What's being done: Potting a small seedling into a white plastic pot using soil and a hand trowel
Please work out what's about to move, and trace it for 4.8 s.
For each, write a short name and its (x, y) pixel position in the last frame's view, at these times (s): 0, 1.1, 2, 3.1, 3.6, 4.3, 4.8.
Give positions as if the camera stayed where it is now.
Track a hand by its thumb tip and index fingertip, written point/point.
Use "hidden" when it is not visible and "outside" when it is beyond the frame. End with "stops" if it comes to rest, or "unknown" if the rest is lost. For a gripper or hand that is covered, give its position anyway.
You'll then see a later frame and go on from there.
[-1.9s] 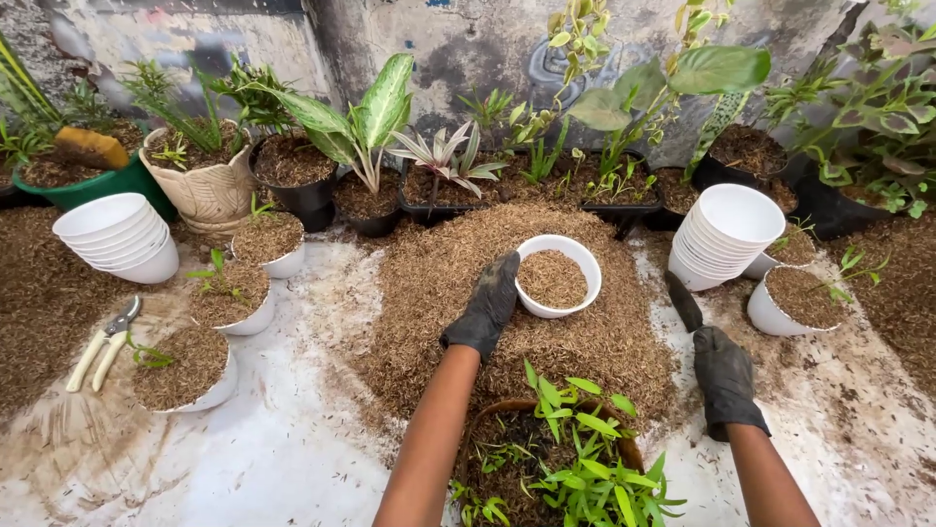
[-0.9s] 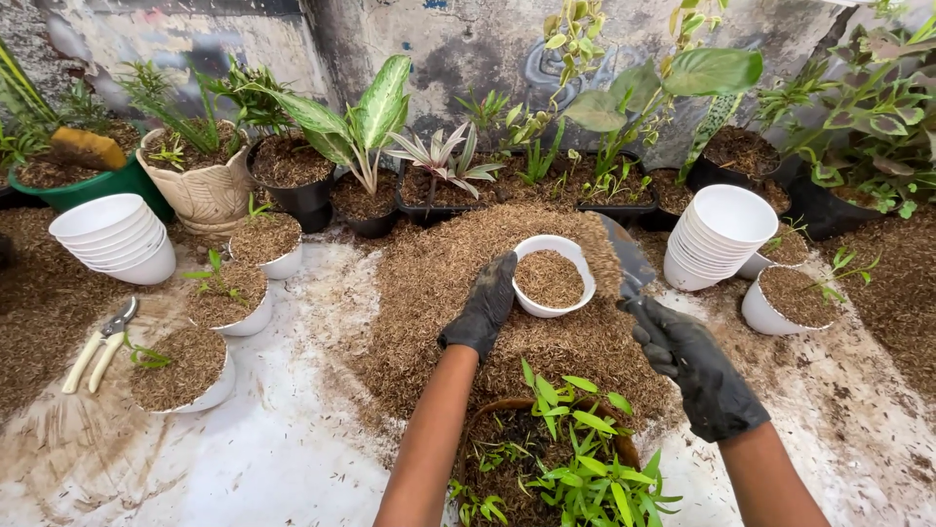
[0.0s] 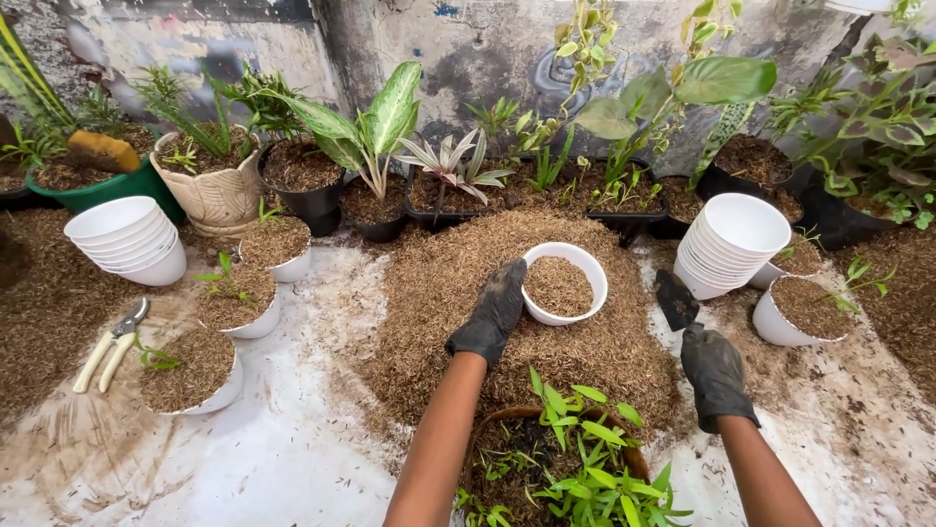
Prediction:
black hand trowel: (684, 318) (661, 292) (700, 253) (643, 276) (650, 275) (639, 281) (655, 270)
right hand: (687, 323)/(690, 344) (661, 299)/(656, 313) (656, 274)/(675, 257) (576, 283)/(603, 269) (586, 283)/(607, 274) (577, 295)/(599, 273) (587, 280)/(609, 263)

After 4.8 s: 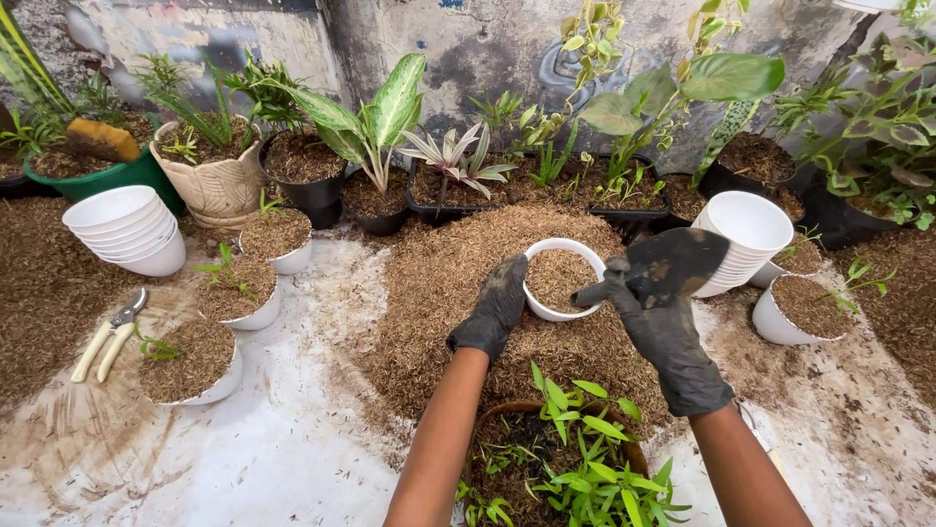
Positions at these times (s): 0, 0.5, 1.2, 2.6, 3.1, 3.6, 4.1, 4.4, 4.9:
black hand trowel: (658, 271) (646, 273) (637, 273) (623, 262) (642, 250) (643, 256) (671, 253) (655, 252) (646, 256)
right hand: (590, 280)/(612, 264) (596, 284)/(625, 256) (555, 297)/(604, 262) (552, 272)/(581, 267) (575, 240)/(602, 229) (601, 249)/(624, 237) (592, 250)/(607, 248) (596, 252)/(610, 253) (595, 267)/(603, 265)

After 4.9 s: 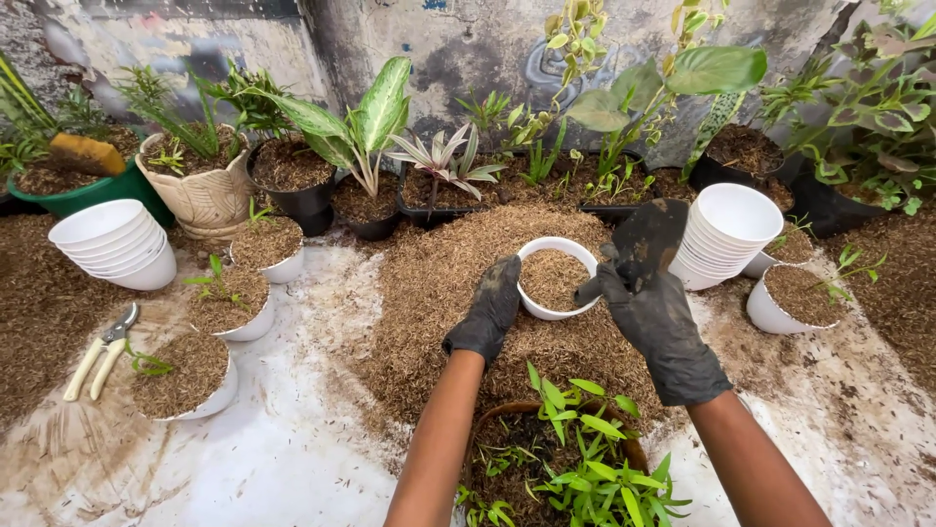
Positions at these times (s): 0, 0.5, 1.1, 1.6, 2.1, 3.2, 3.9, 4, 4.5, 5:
black hand trowel: (638, 253) (615, 269) (625, 275) (639, 256) (632, 270) (612, 270) (636, 261) (621, 263) (670, 252) (695, 322)
right hand: (586, 266)/(595, 264) (548, 259)/(559, 262) (564, 280)/(589, 263) (575, 255)/(595, 252) (567, 260)/(601, 256) (568, 307)/(577, 270) (560, 257)/(584, 253) (558, 260)/(580, 253) (608, 260)/(619, 254) (692, 332)/(704, 353)

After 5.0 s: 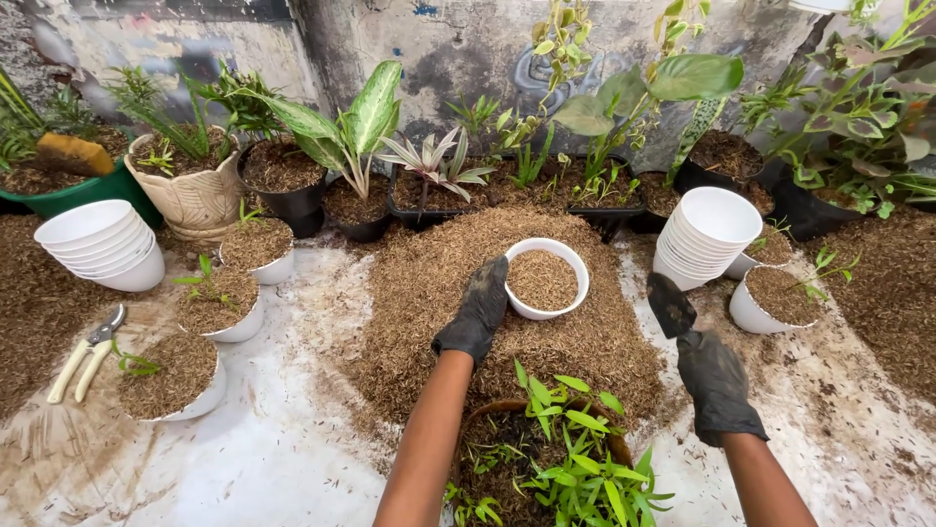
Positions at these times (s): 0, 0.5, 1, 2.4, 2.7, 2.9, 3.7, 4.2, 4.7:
black hand trowel: (679, 321) (648, 332) (651, 314) (694, 422) (660, 415) (665, 379) (628, 280) (623, 237) (677, 263)
right hand: (676, 330)/(687, 350) (647, 352)/(654, 357) (655, 326)/(655, 337) (694, 436)/(696, 456) (664, 420)/(665, 427) (660, 392)/(662, 406) (621, 305)/(625, 304) (628, 269)/(639, 264) (632, 257)/(633, 252)

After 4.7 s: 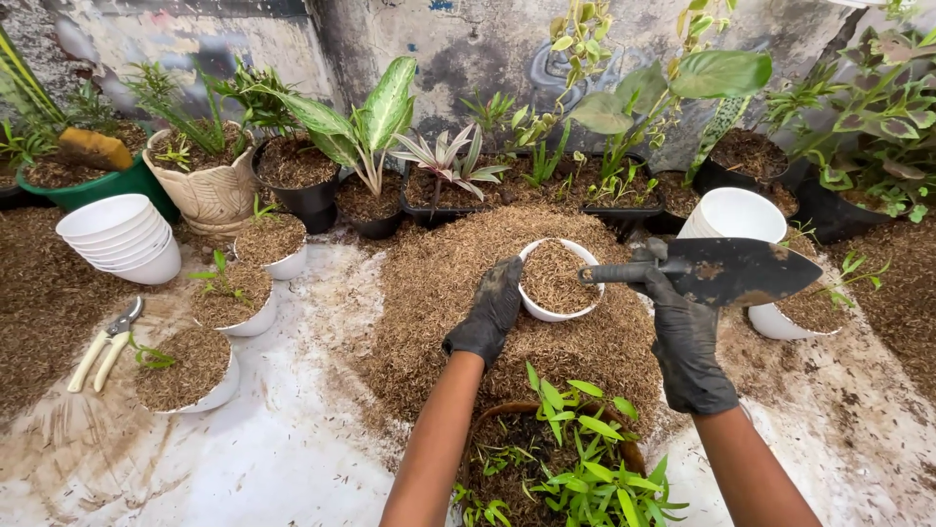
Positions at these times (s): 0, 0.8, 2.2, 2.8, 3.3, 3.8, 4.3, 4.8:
black hand trowel: (702, 272) (643, 269) (624, 254) (628, 280) (666, 269) stops
right hand: (656, 265)/(655, 259) (587, 250)/(596, 247) (568, 252)/(589, 242) (566, 274)/(597, 265) (601, 274)/(627, 257) (621, 265)/(631, 265) (609, 261)/(641, 249) (600, 268)/(620, 269)

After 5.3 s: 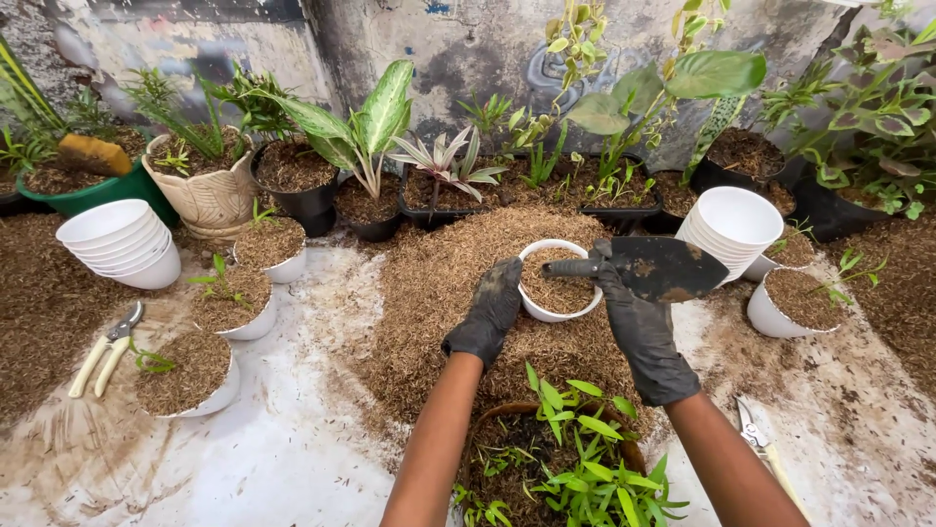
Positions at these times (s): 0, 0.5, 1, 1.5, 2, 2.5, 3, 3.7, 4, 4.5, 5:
black hand trowel: (641, 269) (607, 262) (628, 268) (634, 267) (762, 284) (722, 393) (731, 384) stops
left hand: (520, 263)/(525, 267) (520, 261)/(526, 265) (519, 264)/(523, 264) (516, 264)/(520, 265) (516, 264)/(520, 261) (519, 259)/(519, 259) (521, 260)/(515, 235) (569, 253)/(549, 226) (551, 266)/(540, 243) (558, 268)/(553, 254) (567, 267)/(543, 241)
right hand: (570, 245)/(602, 252) (555, 262)/(577, 266) (579, 253)/(598, 252) (595, 257)/(616, 255) (674, 247)/(686, 257) (673, 371)/(679, 393) (666, 342)/(684, 367) (551, 279)/(553, 233) (556, 274)/(554, 240) (545, 275)/(551, 241) (553, 271)/(555, 240)

